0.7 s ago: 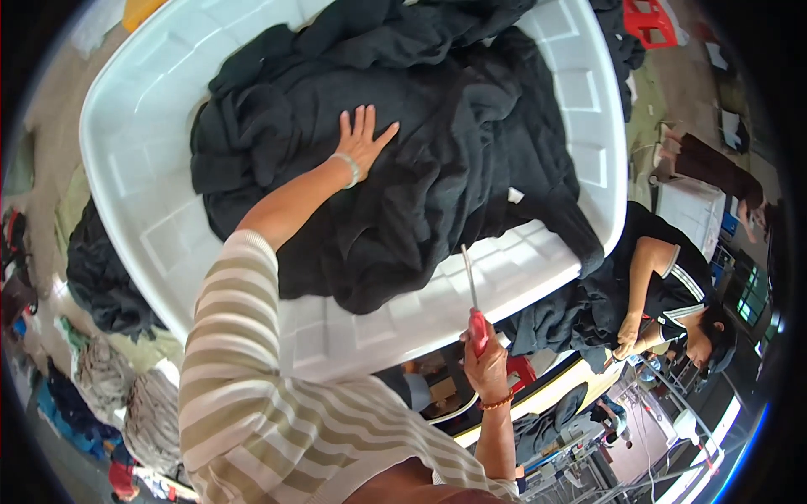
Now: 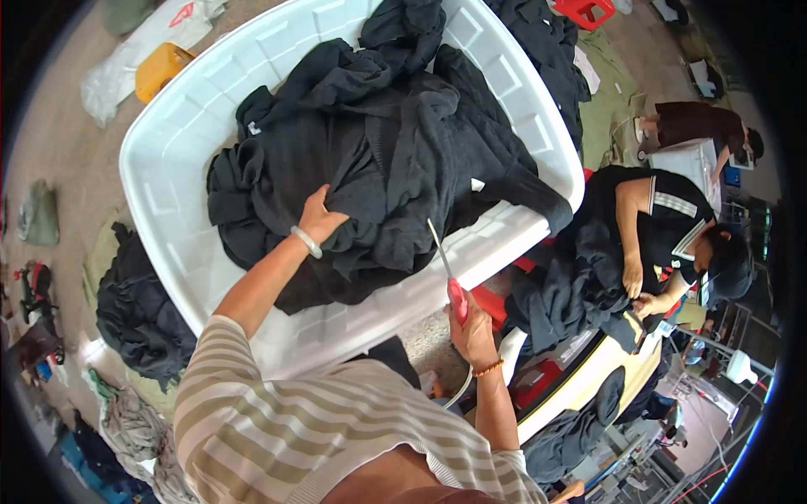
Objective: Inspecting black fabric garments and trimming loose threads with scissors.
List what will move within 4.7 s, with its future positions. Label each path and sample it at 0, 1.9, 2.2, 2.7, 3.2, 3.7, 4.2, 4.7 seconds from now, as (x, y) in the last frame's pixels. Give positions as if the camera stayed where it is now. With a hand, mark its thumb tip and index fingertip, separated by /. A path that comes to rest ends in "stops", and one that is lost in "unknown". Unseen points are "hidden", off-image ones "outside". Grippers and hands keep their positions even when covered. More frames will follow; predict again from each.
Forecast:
red air blow gun with metal nozzle: (455, 294) (459, 259) (460, 265) (467, 286) (468, 298) (469, 291) (484, 311) (481, 332)
black knit garment: (366, 176) (164, 324) (257, 267) (255, 228) (255, 228) (255, 228) (255, 228) hidden
black knit garment: hidden (407, 186) (407, 186) (407, 186) (422, 186) (407, 178) (141, 388) (253, 327)
right hand: (452, 308)/(455, 286) (447, 270)/(448, 255) (448, 275)/(449, 257) (458, 288)/(462, 270) (460, 298)/(464, 272) (459, 292)/(462, 269) (470, 319)/(471, 298) (466, 343)/(473, 345)

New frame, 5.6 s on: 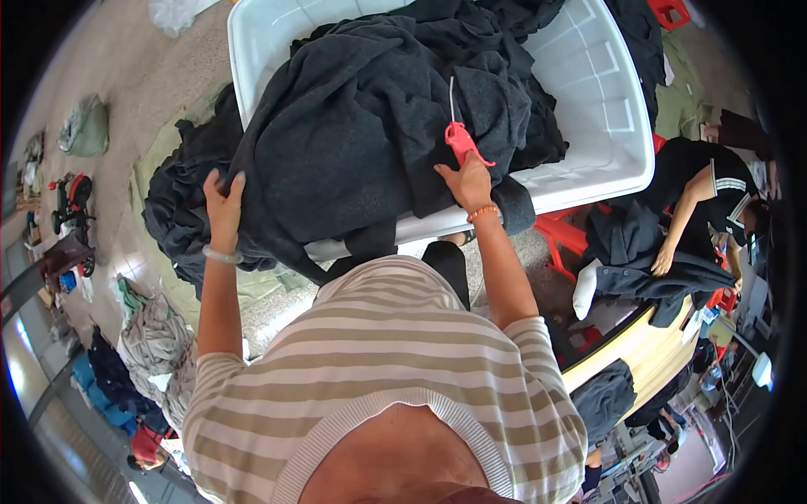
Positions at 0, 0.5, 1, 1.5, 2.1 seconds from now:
red air blow gun with metal nozzle: (459, 139) (579, 255) (656, 316) (497, 283) (509, 244)
black knit garment: (359, 145) (375, 151) (402, 105) (365, 140) (387, 151)
left hand: (243, 174)/(223, 168) (354, 76)/(345, 61) unknown
right hand: (436, 165)/(462, 158) (540, 258)/(549, 240) (627, 291)/(641, 282) (486, 298)/(490, 295) (500, 255)/(503, 254)

